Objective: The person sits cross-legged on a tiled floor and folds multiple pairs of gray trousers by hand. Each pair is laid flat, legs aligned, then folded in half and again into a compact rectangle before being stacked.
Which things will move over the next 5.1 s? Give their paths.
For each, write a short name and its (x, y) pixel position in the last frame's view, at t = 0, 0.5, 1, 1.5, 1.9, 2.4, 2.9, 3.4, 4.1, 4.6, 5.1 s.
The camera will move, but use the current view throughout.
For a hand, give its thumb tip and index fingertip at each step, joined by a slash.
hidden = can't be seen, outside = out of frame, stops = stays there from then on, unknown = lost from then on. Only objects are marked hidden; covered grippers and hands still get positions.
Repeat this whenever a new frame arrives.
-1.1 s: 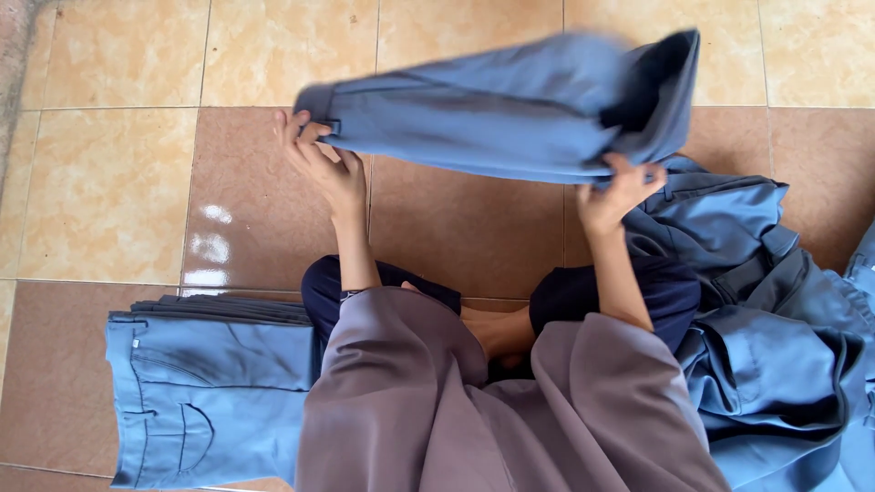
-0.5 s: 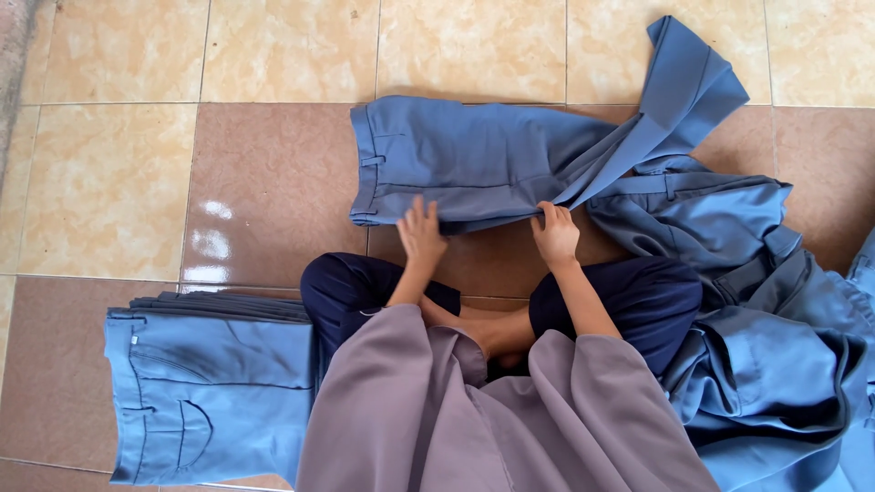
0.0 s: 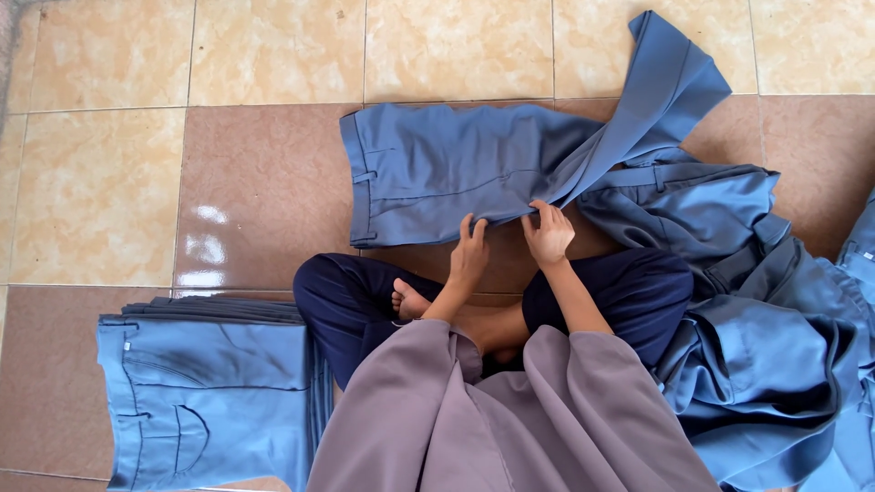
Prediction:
blue-gray trousers: (520, 167) (518, 168) (432, 134) (402, 147) (409, 172) (451, 115) (470, 162) (465, 161) (405, 168) (402, 165) (377, 167)
left hand: (480, 241)/(484, 222) (455, 224)/(453, 220) (371, 141)/(370, 143) (261, 122)/(240, 101) (279, 140)/(287, 141) (305, 90)/(303, 90) (366, 220)/(357, 214) (438, 238)/(429, 189) (394, 237)/(380, 183) (405, 222)/(410, 195) (377, 228)/(361, 193)
right hand: (527, 209)/(532, 205) (516, 217)/(526, 210) (532, 208)/(529, 187) (656, 159)/(666, 139) (610, 203)/(617, 207) (753, 108)/(751, 87) (603, 206)/(592, 203) (593, 226)/(579, 210) (570, 211)/(566, 204) (566, 219)/(551, 202) (578, 228)/(585, 202)

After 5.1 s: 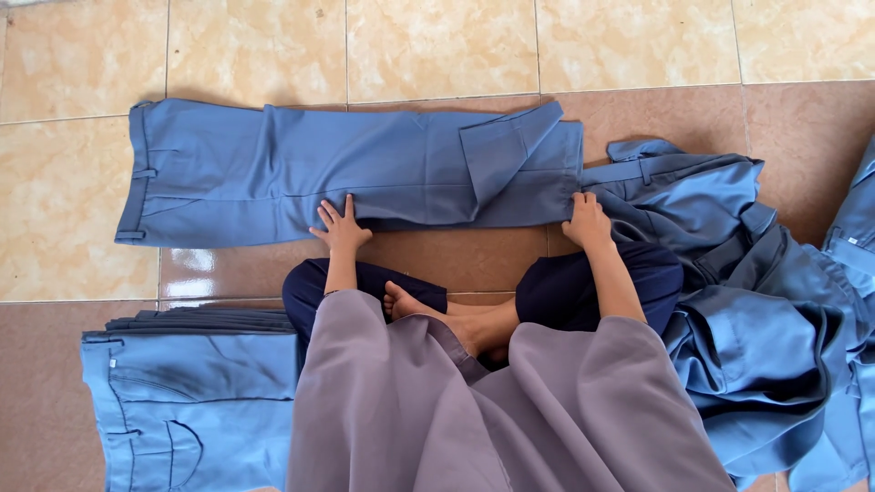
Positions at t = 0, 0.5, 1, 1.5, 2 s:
left hand: (365, 231)/(347, 196) (395, 232)/(381, 195) (396, 232)/(381, 196) (420, 242)/(415, 203) (417, 232)/(415, 204)
right hand: (568, 224)/(574, 198) (554, 215)/(568, 213) (571, 188)/(573, 180) (509, 220)/(497, 200) (503, 209)/(510, 205)

